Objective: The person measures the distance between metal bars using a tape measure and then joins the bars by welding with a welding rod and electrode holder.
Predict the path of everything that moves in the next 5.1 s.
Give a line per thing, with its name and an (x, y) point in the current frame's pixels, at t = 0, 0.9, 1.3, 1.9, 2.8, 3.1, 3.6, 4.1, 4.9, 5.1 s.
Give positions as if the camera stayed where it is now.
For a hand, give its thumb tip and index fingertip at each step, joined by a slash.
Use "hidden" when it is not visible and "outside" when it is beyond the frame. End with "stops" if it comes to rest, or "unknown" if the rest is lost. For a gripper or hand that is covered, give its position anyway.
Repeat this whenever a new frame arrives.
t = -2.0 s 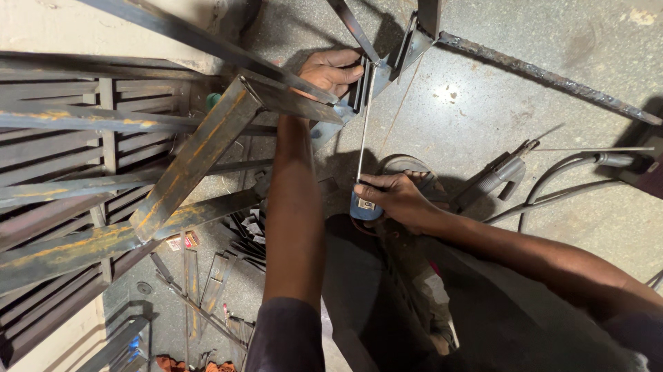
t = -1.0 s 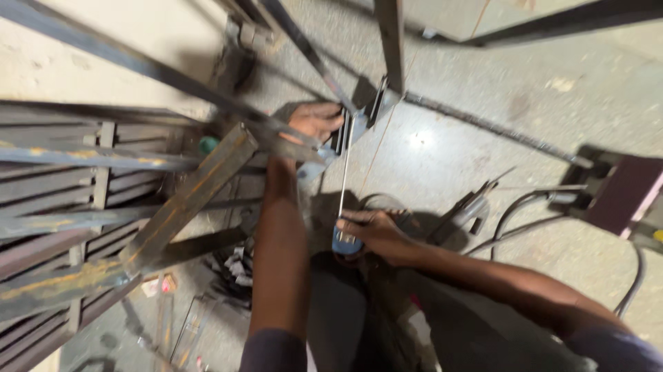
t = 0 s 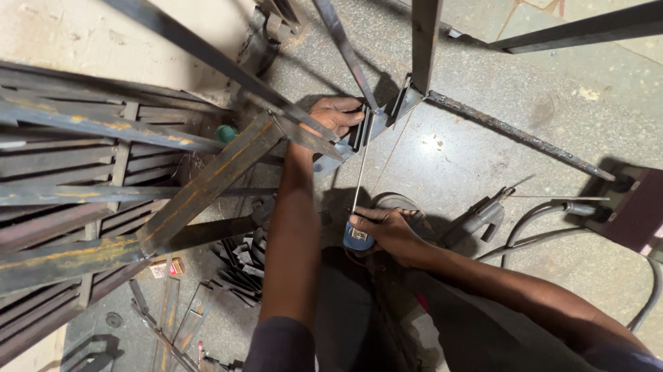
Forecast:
blue tape measure: (358, 235) (418, 225) (444, 166) (418, 171) (413, 170) (413, 170) (420, 169) (424, 166) (417, 169) (429, 165)
right hand: (355, 220)/(349, 214) (415, 208)/(413, 201) (476, 159)/(492, 168) (442, 163)/(451, 157) (442, 168)/(451, 158) (442, 167)/(452, 156) (450, 162)/(458, 150) (453, 161)/(465, 153) (447, 168)/(459, 155) (461, 167)/(471, 149)

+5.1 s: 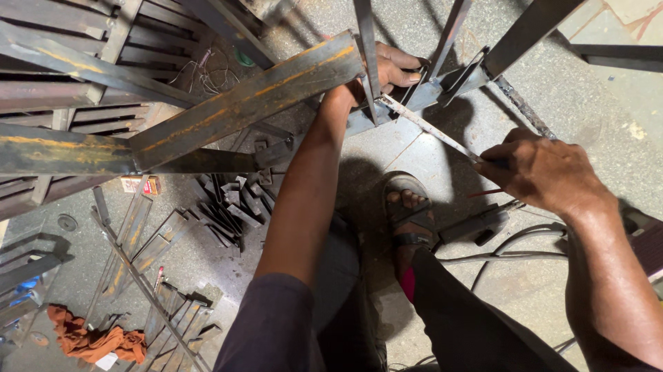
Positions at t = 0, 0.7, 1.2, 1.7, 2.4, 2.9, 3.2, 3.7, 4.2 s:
blue tape measure: (495, 163) (498, 164) (456, 179) stops
electrode holder with welding rod: (476, 224) (476, 224) (476, 224) (482, 225) (489, 220) (484, 207) (471, 203) (471, 200) (477, 203)
right hand: (494, 174)/(507, 159) (508, 170)/(501, 157) (439, 171)/(443, 158) (472, 223)/(504, 235) (471, 237)/(490, 220) (439, 233)/(506, 186) (417, 233)/(488, 178) (420, 229)/(488, 176) (426, 227)/(483, 175)

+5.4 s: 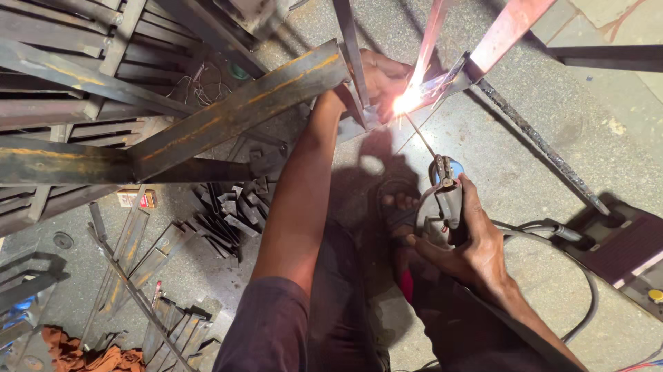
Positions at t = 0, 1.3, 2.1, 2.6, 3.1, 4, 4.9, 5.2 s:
electrode holder with welding rod: (446, 202) (472, 210) (485, 250) (485, 249) (465, 220) (449, 203) (439, 203) (442, 215)
left hand: (393, 95)/(399, 80) (403, 87)/(411, 75) (404, 83)/(403, 68) (404, 84)/(398, 69) (406, 82)/(403, 76) (403, 80)/(406, 74) (401, 85)/(406, 82) (402, 87)/(406, 86)
right hand: (412, 240)/(467, 174) (427, 242)/(488, 184) (464, 257)/(497, 247) (479, 268)/(495, 231) (428, 244)/(481, 197) (415, 240)/(461, 180) (410, 239)/(442, 178) (415, 236)/(452, 192)

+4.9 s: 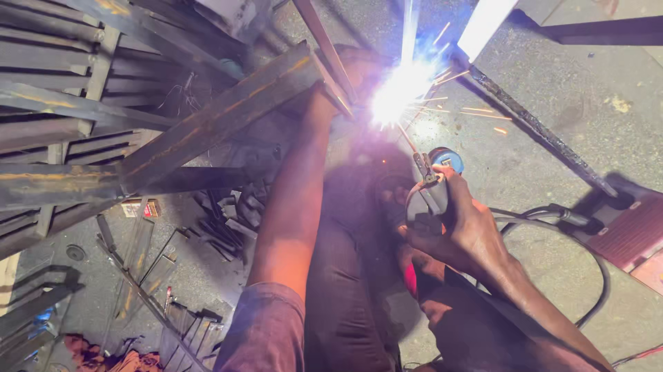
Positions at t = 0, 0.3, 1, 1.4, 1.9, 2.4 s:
electrode holder with welding rod: (432, 194) (437, 207) (487, 242) (481, 227) (489, 223) (484, 213)
right hand: (405, 233)/(434, 169) (411, 229)/(446, 182) (469, 256)/(502, 235) (457, 235)/(494, 221) (473, 225)/(509, 215) (466, 223)/(506, 213)

